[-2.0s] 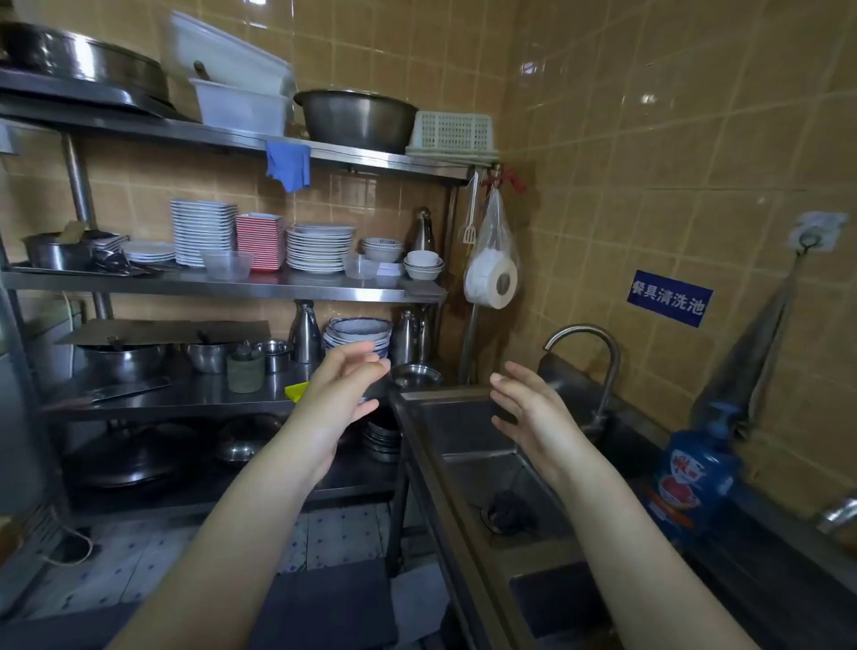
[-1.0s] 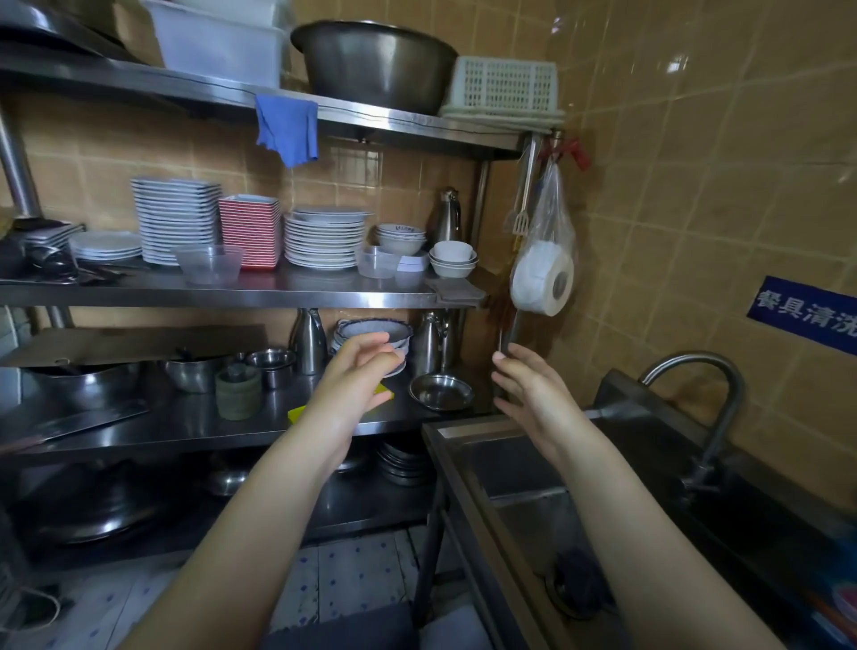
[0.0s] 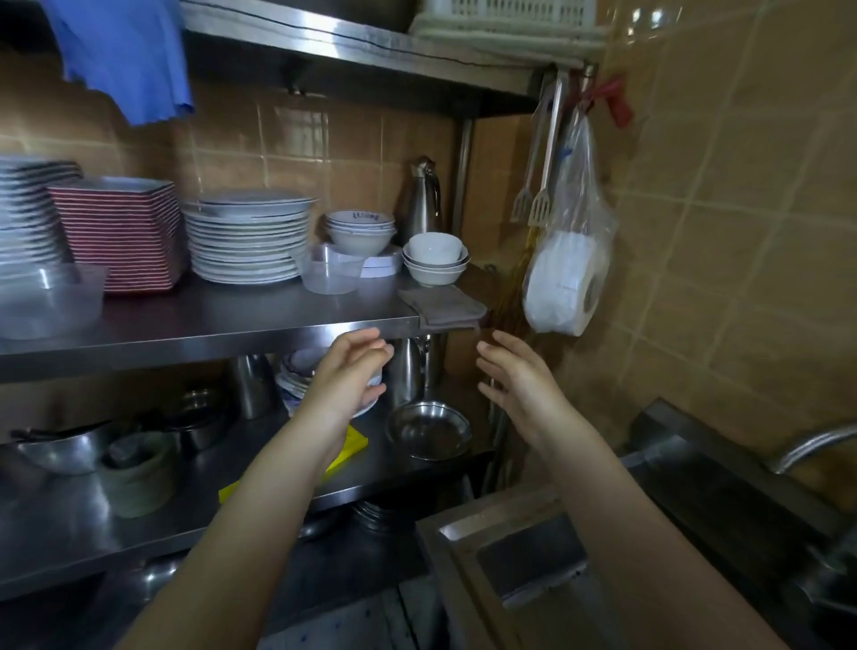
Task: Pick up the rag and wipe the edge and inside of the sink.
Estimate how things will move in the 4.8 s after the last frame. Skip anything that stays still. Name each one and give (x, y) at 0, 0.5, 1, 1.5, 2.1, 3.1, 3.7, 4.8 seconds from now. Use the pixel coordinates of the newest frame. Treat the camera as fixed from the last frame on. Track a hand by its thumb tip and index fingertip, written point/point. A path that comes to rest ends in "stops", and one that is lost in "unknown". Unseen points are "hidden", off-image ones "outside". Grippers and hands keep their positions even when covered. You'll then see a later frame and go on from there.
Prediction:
gray cloth rag: (443, 307) (443, 307) (443, 307) (440, 306) (436, 294) (496, 406) (479, 504) (459, 500)
left hand: (388, 346)/(386, 332) (369, 284)/(371, 275) (397, 281)/(397, 271) (411, 280)/(410, 268) (413, 282)/(415, 269) (463, 356)/(471, 337) (463, 451)/(474, 435) (461, 483)/(477, 498)
right hand: (477, 345)/(487, 331) (435, 292)/(452, 290) (454, 286)/(469, 286) (448, 296)/(463, 302) (449, 291)/(455, 293) (517, 390)/(539, 396) (500, 491)/(508, 500) (434, 487)/(452, 511)

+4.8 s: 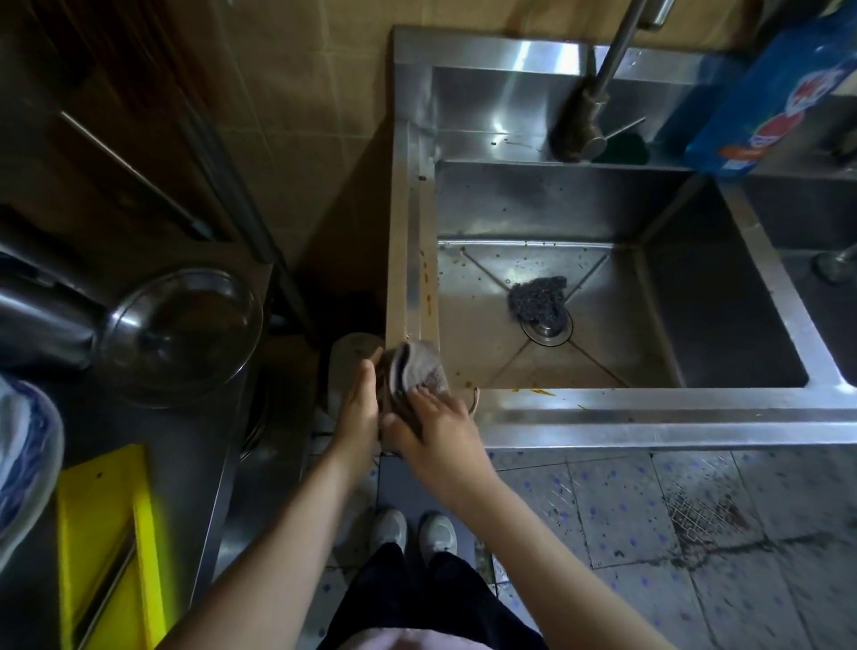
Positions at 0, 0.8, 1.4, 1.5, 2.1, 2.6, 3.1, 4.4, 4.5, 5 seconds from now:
gray cloth rag: (412, 382) (406, 387) (408, 349) (410, 354) (408, 347) (411, 351) (414, 291) (416, 338) (418, 341) (426, 295)
left hand: (370, 359)/(389, 345) (374, 363)/(390, 349) (384, 358)/(387, 339) (382, 360)/(385, 344) (378, 347)/(383, 338) (381, 347)/(389, 333) (381, 348)/(383, 331) (381, 346)/(389, 335) (383, 345)/(391, 333) (381, 287)/(372, 275)
right hand: (384, 412)/(404, 393) (392, 401)/(402, 370) (389, 348)/(399, 306) (396, 349)/(401, 312) (393, 346)/(398, 311) (400, 349)/(406, 315) (399, 290)/(406, 261) (411, 334)/(410, 304) (414, 336)/(411, 311) (432, 270)/(429, 245)

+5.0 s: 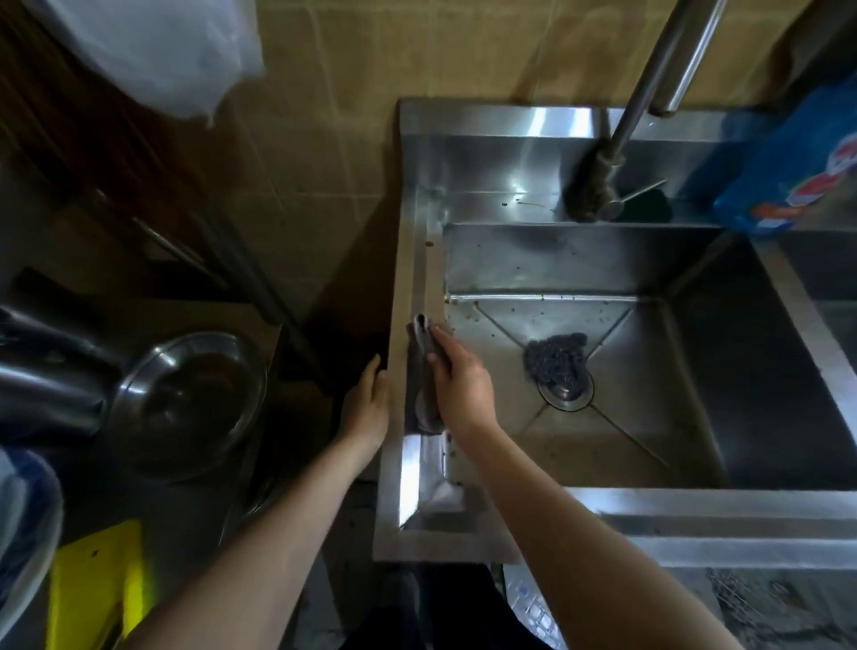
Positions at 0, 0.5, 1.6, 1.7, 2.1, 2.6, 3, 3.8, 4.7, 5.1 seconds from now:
gray cloth rag: (428, 375) (413, 336) (418, 318) (418, 314) (420, 265) (418, 305) (421, 266) (420, 271) (424, 237) (421, 228)
left hand: (381, 367)/(374, 350) (389, 325)/(392, 311) (388, 320)/(395, 317) (389, 318)/(397, 315) (392, 317)/(404, 317) (390, 316)/(401, 313) (391, 317)/(404, 318) (390, 317)/(409, 325) (398, 238)/(397, 232) (398, 239)/(397, 230)
right hand: (433, 352)/(432, 323) (407, 327)/(405, 306) (405, 317)/(413, 299) (405, 313)/(411, 294) (408, 262)/(414, 239) (404, 303)/(410, 283) (407, 261)/(413, 238) (407, 268)/(415, 245) (421, 236)/(424, 219) (411, 229)/(413, 218)

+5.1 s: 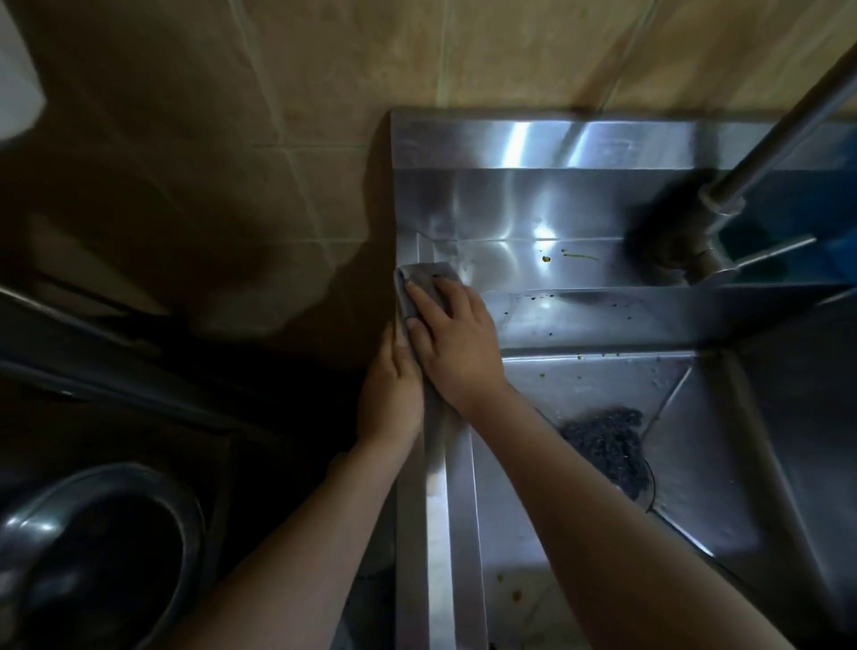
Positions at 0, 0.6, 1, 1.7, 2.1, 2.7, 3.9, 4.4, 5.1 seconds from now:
gray cloth rag: (428, 308) (430, 305) (429, 277) (430, 300) (430, 294) (432, 278) (492, 260) (482, 269) (597, 272)
left hand: (396, 333)/(392, 309) (397, 334)/(393, 314) (398, 335)/(390, 312) (397, 333)/(392, 311) (395, 338)/(390, 316) (395, 336)/(387, 316) (459, 275)/(443, 246) (458, 280)/(446, 247) (466, 283)/(449, 248)
right hand: (414, 316)/(415, 289) (416, 313)/(415, 285) (413, 280)/(413, 253) (414, 307)/(413, 278) (413, 301)/(415, 270) (416, 284)/(420, 248) (490, 276)/(486, 253) (478, 281)/(476, 264) (590, 274)/(599, 248)

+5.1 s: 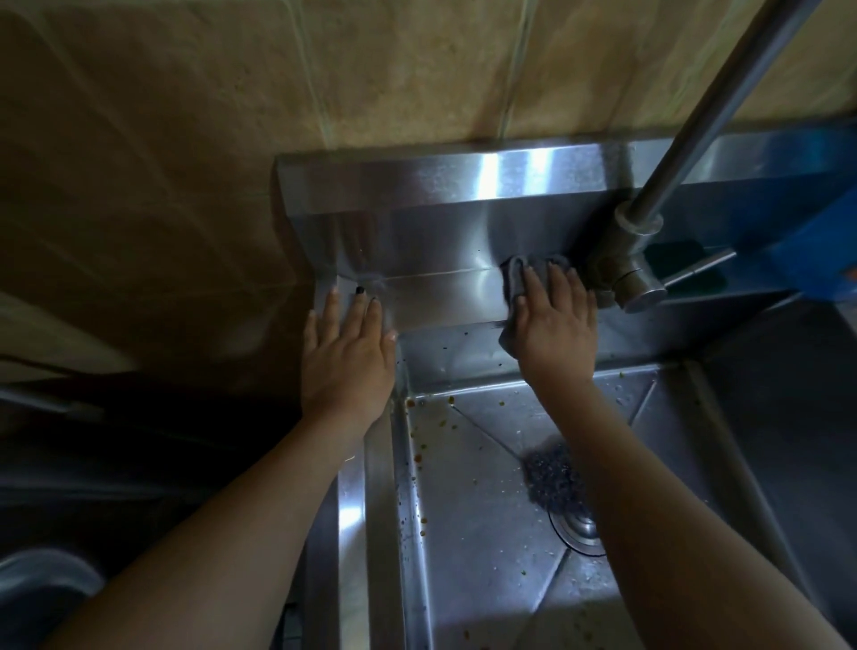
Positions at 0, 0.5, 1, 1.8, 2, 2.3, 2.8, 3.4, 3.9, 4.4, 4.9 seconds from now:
gray cloth rag: (532, 298) (439, 302) (539, 297) (445, 306) (519, 298) (513, 299) (522, 274) (516, 259) (472, 257) (490, 256) (365, 261)
left hand: (389, 324)/(372, 287) (387, 323)/(371, 287) (387, 321)/(370, 288) (385, 318)/(370, 287) (384, 319)/(370, 287) (386, 320)/(371, 287) (391, 322)/(373, 287) (390, 327)/(373, 294) (390, 326)/(373, 284) (376, 317)/(363, 284) (351, 327)/(340, 288)
right hand: (523, 301)/(532, 273) (416, 319)/(423, 297) (531, 296)/(537, 270) (432, 325)/(433, 307) (507, 301)/(517, 268) (482, 356)/(500, 308) (558, 242)/(573, 220) (515, 243)/(549, 225) (464, 239)/(498, 224) (494, 235)/(536, 214) (358, 249)/(401, 224)

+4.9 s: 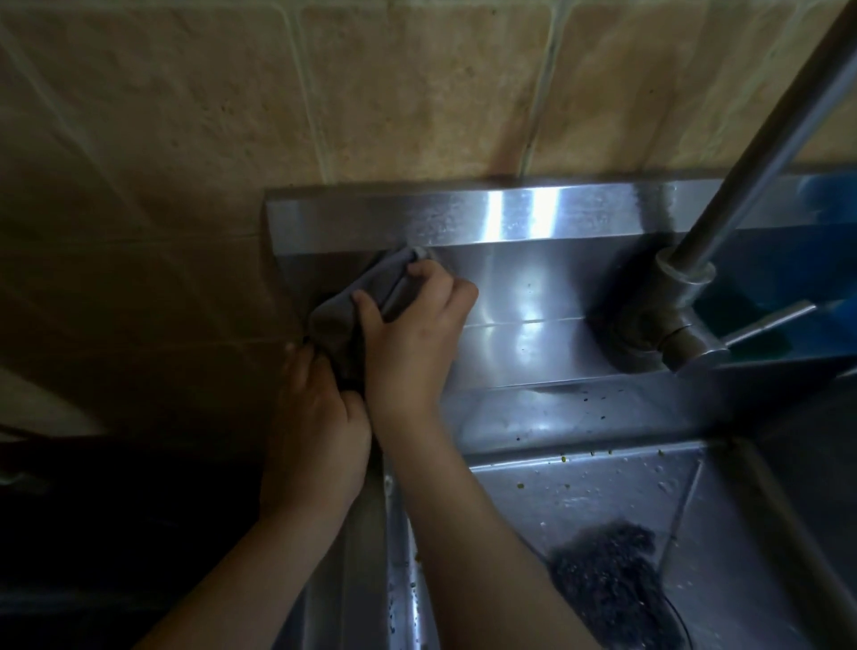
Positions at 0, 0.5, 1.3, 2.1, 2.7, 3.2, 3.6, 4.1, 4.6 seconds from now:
gray cloth rag: (364, 311) (438, 327) (543, 574) hidden hidden hidden hidden outside hidden
left hand: (342, 390)/(334, 343) (351, 387)/(352, 345) (344, 507)/(360, 444) unknown
right hand: (356, 296)/(407, 270) (460, 300)/(499, 277) (581, 480)/(677, 441) unknown

